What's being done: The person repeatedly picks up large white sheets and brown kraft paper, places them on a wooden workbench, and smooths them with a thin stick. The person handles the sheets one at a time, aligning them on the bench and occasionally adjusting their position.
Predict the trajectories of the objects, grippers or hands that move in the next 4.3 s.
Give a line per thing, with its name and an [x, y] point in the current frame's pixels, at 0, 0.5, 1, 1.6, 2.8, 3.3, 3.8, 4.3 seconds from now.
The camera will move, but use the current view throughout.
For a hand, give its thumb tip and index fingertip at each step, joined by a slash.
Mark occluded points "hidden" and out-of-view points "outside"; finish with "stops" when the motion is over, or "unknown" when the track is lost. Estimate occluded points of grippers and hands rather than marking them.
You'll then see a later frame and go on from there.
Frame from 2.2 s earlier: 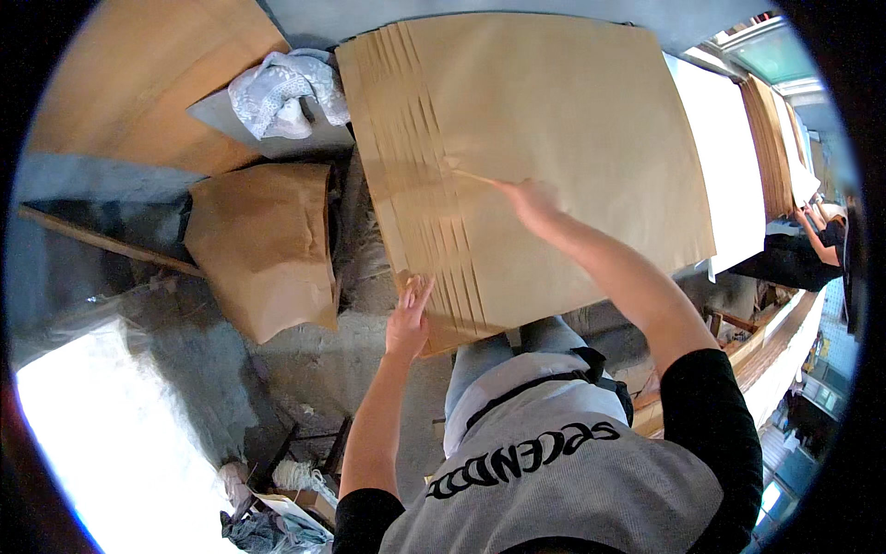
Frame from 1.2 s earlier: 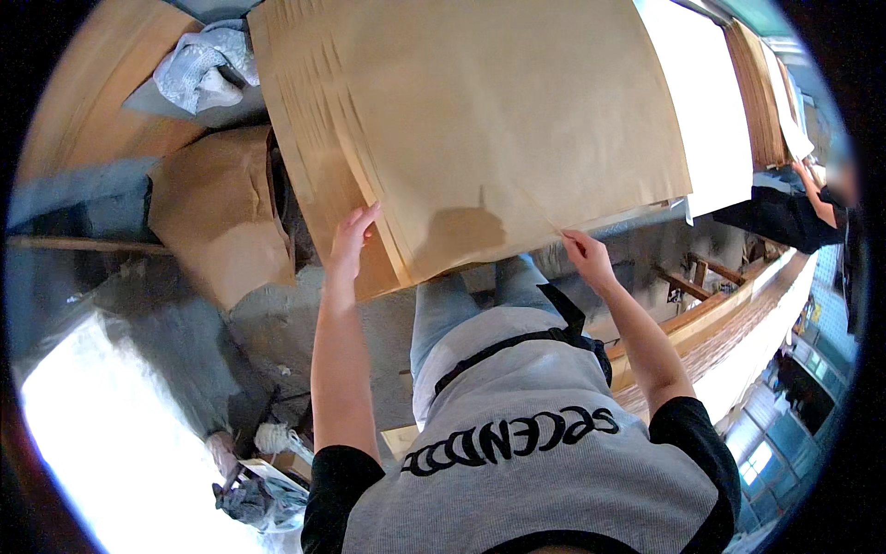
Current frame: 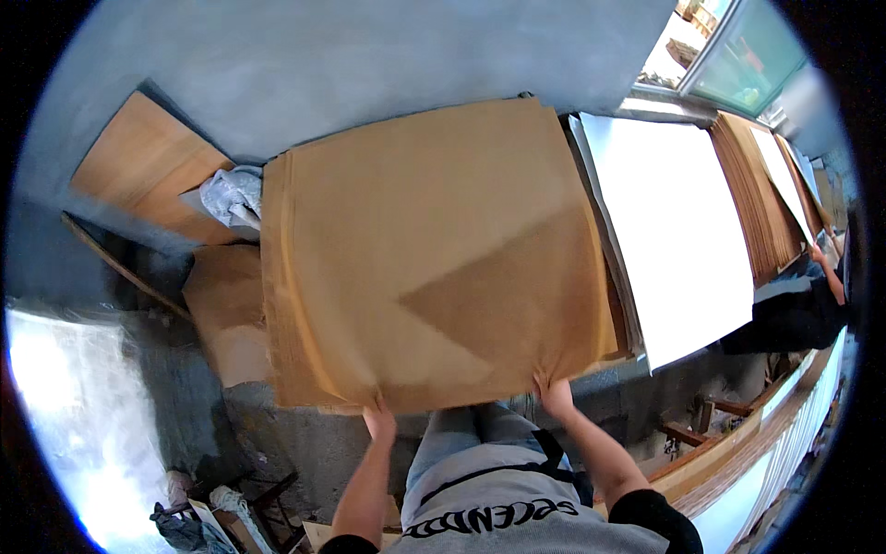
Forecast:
thin wooden stick: [551, 374] [570, 331] [568, 336] [562, 369] [669, 384] [481, 294] [332, 401] [359, 435]
bunch of brown kraft sheets: [436, 249] [447, 257] [393, 266] [415, 269] [489, 264] [386, 270] [292, 299] [283, 367]
large white sheet: [671, 229] [671, 229] [671, 229] [671, 229] [683, 237] [587, 267] [446, 289] [415, 276]
left hand: [385, 397]/[376, 393] [372, 382]/[382, 386] [379, 368]/[389, 376] [377, 372]/[383, 376] [359, 396]/[364, 402] [389, 393]/[394, 398] [394, 395]/[404, 398] [384, 400]/[393, 402]
right hand: [536, 379]/[539, 382] [548, 347]/[551, 354] [550, 340]/[552, 351] [552, 359]/[552, 369] [679, 353]/[676, 358] [469, 327]/[473, 331] [348, 410]/[358, 407] [389, 449]/[386, 437]

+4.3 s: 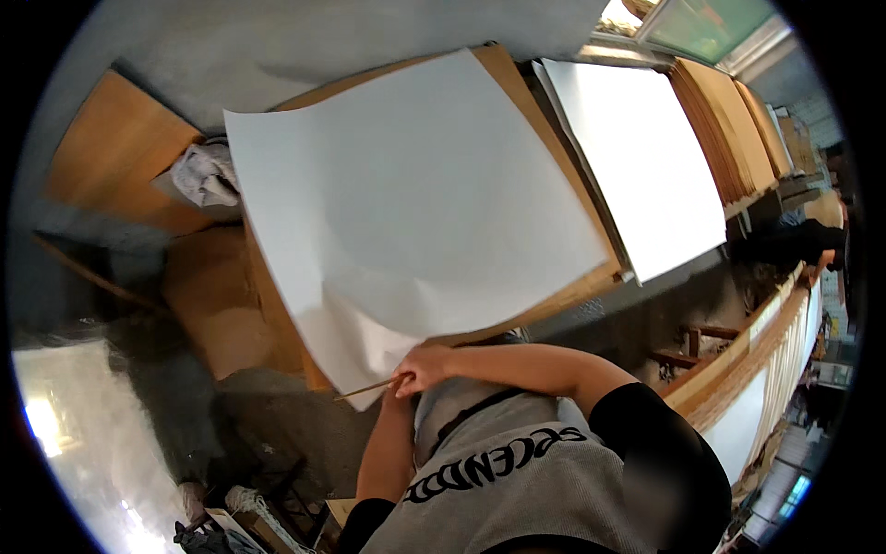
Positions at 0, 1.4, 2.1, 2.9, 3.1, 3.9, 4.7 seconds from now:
thin wooden stick: [371, 386] [596, 273] [616, 298] [615, 288] [592, 284] [576, 273] [585, 268]
bunch of brown kraft sheets: [284, 325] [310, 325] [310, 307] [280, 272] [278, 262] [292, 261] [301, 245]
large white sheet: [408, 208] [417, 225] [432, 233] [450, 227] [450, 219] [464, 214] [471, 214]
left hand: [386, 350]/[395, 351] [406, 370]/[406, 369] [361, 361]/[369, 361] [353, 368]/[360, 374] [350, 368]/[357, 374] [331, 373]/[342, 376] [340, 357]/[346, 359]
right hand: [406, 394]/[398, 383] [601, 253]/[597, 253] [612, 262]/[611, 263] [615, 287]/[608, 300] [586, 295]/[579, 304] [573, 292]/[568, 303] [570, 282]/[569, 300]

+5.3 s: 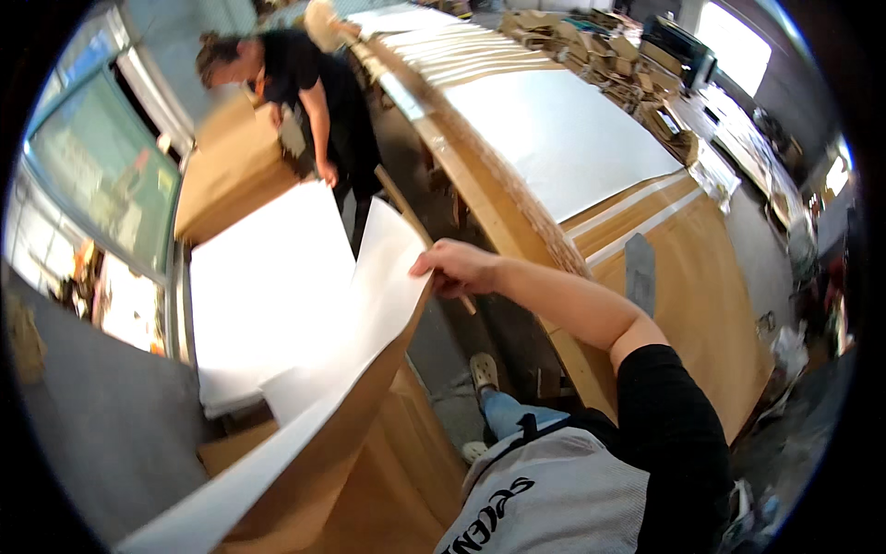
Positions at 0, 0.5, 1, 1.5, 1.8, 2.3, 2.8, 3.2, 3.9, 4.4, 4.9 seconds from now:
thin wooden stick: [461, 295] [658, 18] [667, 141] [650, 253] [578, 266] stops
bunch of brown kraft sheets: [332, 450] [375, 47] [582, 1] [525, 35] [523, 71] [508, 74] [504, 74] [500, 76] [498, 81] [495, 78] [510, 73]
large white sheet: [339, 353] outside [564, 21] [589, 94] [570, 129] [566, 133] [563, 132] [552, 131] [550, 133] [545, 130] [558, 139]
right hand: [414, 267]/[430, 280] outside/[644, 2] [790, 58]/[783, 55] [643, 229]/[646, 245] [582, 252]/[583, 261] [573, 253]/[575, 262] [575, 251]/[575, 259] [579, 254]/[579, 263] [582, 253]/[580, 262] [578, 253]/[576, 262] [570, 247]/[569, 264]

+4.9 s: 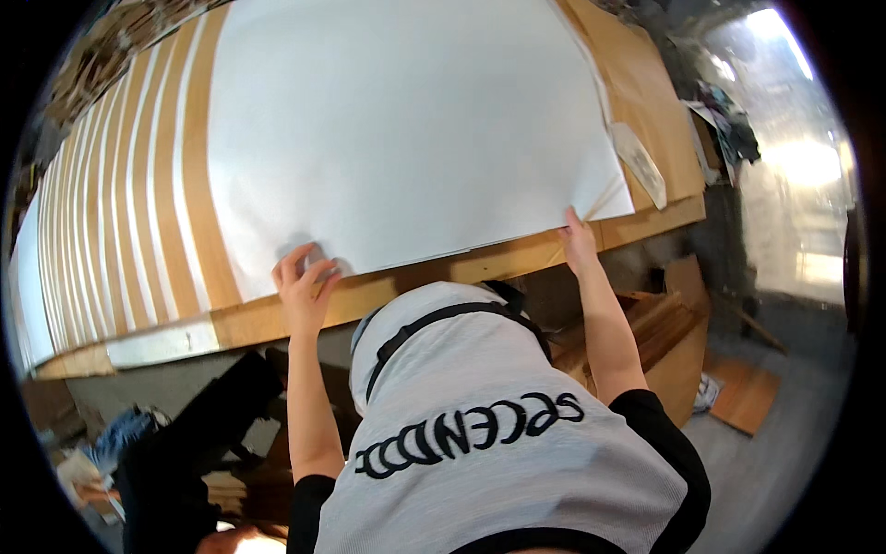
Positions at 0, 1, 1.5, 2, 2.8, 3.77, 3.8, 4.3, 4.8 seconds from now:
thin wooden stick: [592, 212] [574, 220] [602, 307] [632, 328] [688, 370] [687, 380] stops
bunch of brown kraft sheets: [202, 159] [209, 130] hidden hidden hidden hidden hidden hidden hidden
large white sheet: [408, 125] [468, 114] [603, 122] stops
left hand: [333, 276]/[330, 268] [316, 273]/[311, 265] [582, 271]/[587, 269] [642, 270]/[642, 271] [686, 248]/[684, 249] [691, 268]/[689, 268] [692, 272]/[689, 271] [698, 284]/[695, 283] [705, 309]/[702, 309]
right hand: [572, 208]/[564, 208] [562, 227]/[549, 238] [597, 322]/[592, 323] [628, 340]/[622, 337] [685, 375]/[681, 375] [685, 385]/[681, 383] stops

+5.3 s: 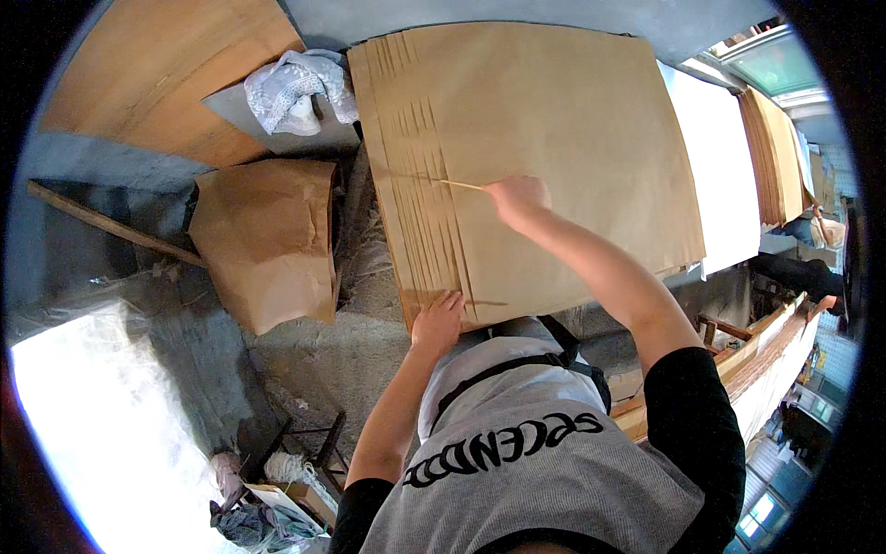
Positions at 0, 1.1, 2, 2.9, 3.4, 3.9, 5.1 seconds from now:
thin wooden stick: [468, 186] [490, 203] [678, 270] [689, 265] [691, 279] [694, 265] [516, 265]
bunch of brown kraft sheets: [540, 166] [543, 173] [545, 188] [539, 191] [543, 189] [545, 188] [421, 235]
large white sheet: [717, 173] [717, 173] [717, 173] [717, 173] [717, 173] [709, 197] [597, 174]
left hand: [457, 318]/[462, 298] [438, 286]/[437, 277] [530, 314]/[531, 300] [515, 317]/[517, 319] [503, 315]/[506, 320] [503, 319]/[503, 324] [542, 308]/[547, 308]
right hand: [509, 195]/[497, 191] [530, 222]/[515, 212] [680, 288]/[675, 287] [702, 284]/[700, 284] [697, 295]/[696, 295] [689, 280]/[689, 282] [531, 295]/[530, 292]

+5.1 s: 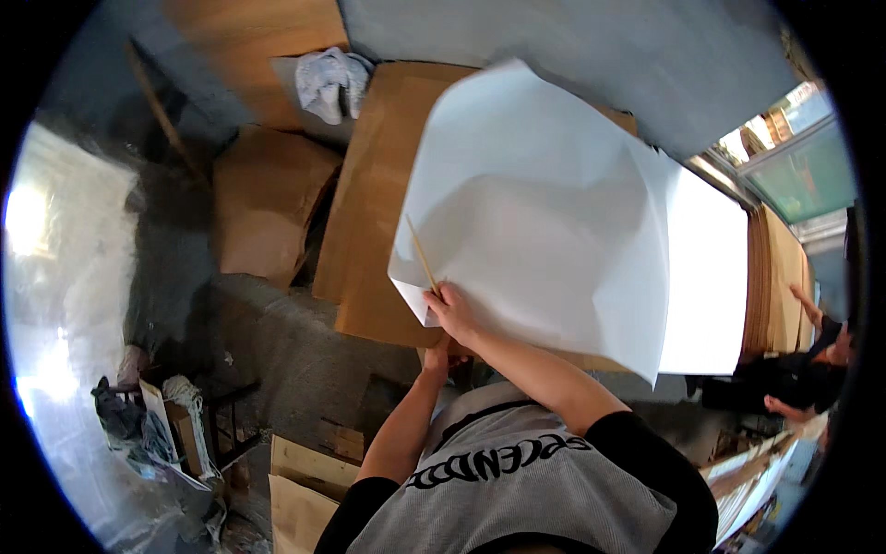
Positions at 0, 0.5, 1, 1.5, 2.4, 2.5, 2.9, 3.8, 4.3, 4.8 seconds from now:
thin wooden stick: [425, 263] [553, 330] [605, 341] [606, 333] [621, 369] [621, 372] [622, 368] [625, 367] [608, 355] [610, 363]
bunch of brown kraft sheets: [377, 235] [355, 210] [346, 225] [477, 342] [367, 257] [367, 257] [367, 258] [358, 194] [375, 196] [384, 196]
large white sheet: [540, 215] [511, 225] [503, 226] [498, 225] [513, 251] [515, 252] [512, 257] [527, 256] [543, 250] [552, 249]
left hand: [449, 331]/[457, 336] [442, 333]/[450, 342] [439, 336]/[445, 343] [406, 342]/[410, 344] [383, 331]/[391, 336] [383, 331]/[390, 336] [381, 329]/[389, 332] [368, 326]/[377, 332] [357, 321]/[367, 328] [351, 325]/[360, 334]
right hand: [428, 295]/[432, 297] [541, 345]/[535, 347] [607, 342]/[604, 344] [618, 324]/[615, 329] [636, 354]/[633, 357] [636, 356]/[634, 359] [638, 355]/[637, 358] [614, 376]/[603, 382] [591, 364]/[580, 371] [595, 365]/[585, 373]

